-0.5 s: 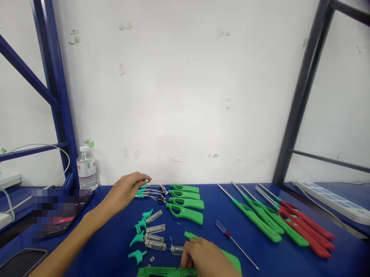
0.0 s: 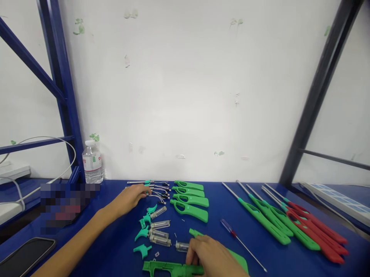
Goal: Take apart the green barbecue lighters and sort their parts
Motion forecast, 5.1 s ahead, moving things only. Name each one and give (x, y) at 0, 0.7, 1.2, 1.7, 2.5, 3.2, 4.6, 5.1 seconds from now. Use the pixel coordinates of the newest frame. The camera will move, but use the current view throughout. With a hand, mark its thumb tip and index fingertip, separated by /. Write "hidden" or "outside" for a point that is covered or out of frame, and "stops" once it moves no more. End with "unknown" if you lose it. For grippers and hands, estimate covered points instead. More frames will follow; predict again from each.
green lighter casing half, hollow side showing: (175, 269) (194, 260) (188, 265) (188, 265) (188, 265) (188, 271) (185, 266) (181, 265)
green lighter casing half, smooth cover: (220, 249) (220, 249) (217, 247) (218, 243) (206, 264) (197, 273) (194, 269) (193, 270)
clear plastic fuel tank: (183, 247) (183, 247) (183, 247) (189, 249) (178, 236) hidden (172, 225) (170, 221)
left hand: (151, 200)/(149, 194) (156, 198)/(154, 193) (169, 209)/(173, 212) (182, 249)/(197, 251) (174, 240)/(170, 239) (172, 233)/(190, 225) (173, 231)/(175, 226) (170, 226)/(171, 222)
right hand: outside/(188, 271) outside/(206, 265) (220, 258)/(212, 245) (227, 255)/(221, 249) outside/(198, 255) outside/(192, 270) outside/(190, 270) outside/(185, 267)

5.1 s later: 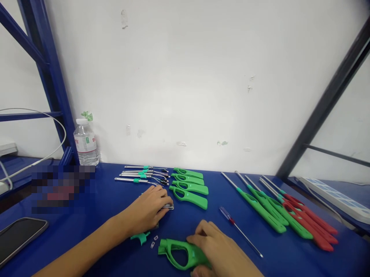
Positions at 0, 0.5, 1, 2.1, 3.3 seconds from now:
green lighter casing half, hollow side showing: (187, 259) (184, 260) (181, 258) (197, 252) (194, 230)
green lighter casing half, smooth cover: (191, 253) (190, 249) (189, 248) (202, 250) (198, 228)
right hand: outside/(182, 248) (196, 272)/(182, 245) (189, 268)/(179, 250) (202, 236)/(196, 246) (204, 241)/(192, 224)

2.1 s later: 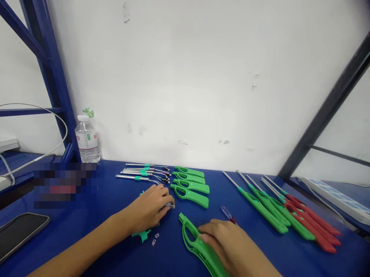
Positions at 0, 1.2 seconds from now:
green lighter casing half, hollow side showing: (201, 251) (198, 229)
green lighter casing half, smooth cover: (203, 247) (199, 226)
right hand: (203, 233)/(196, 244) (205, 239)/(193, 221)

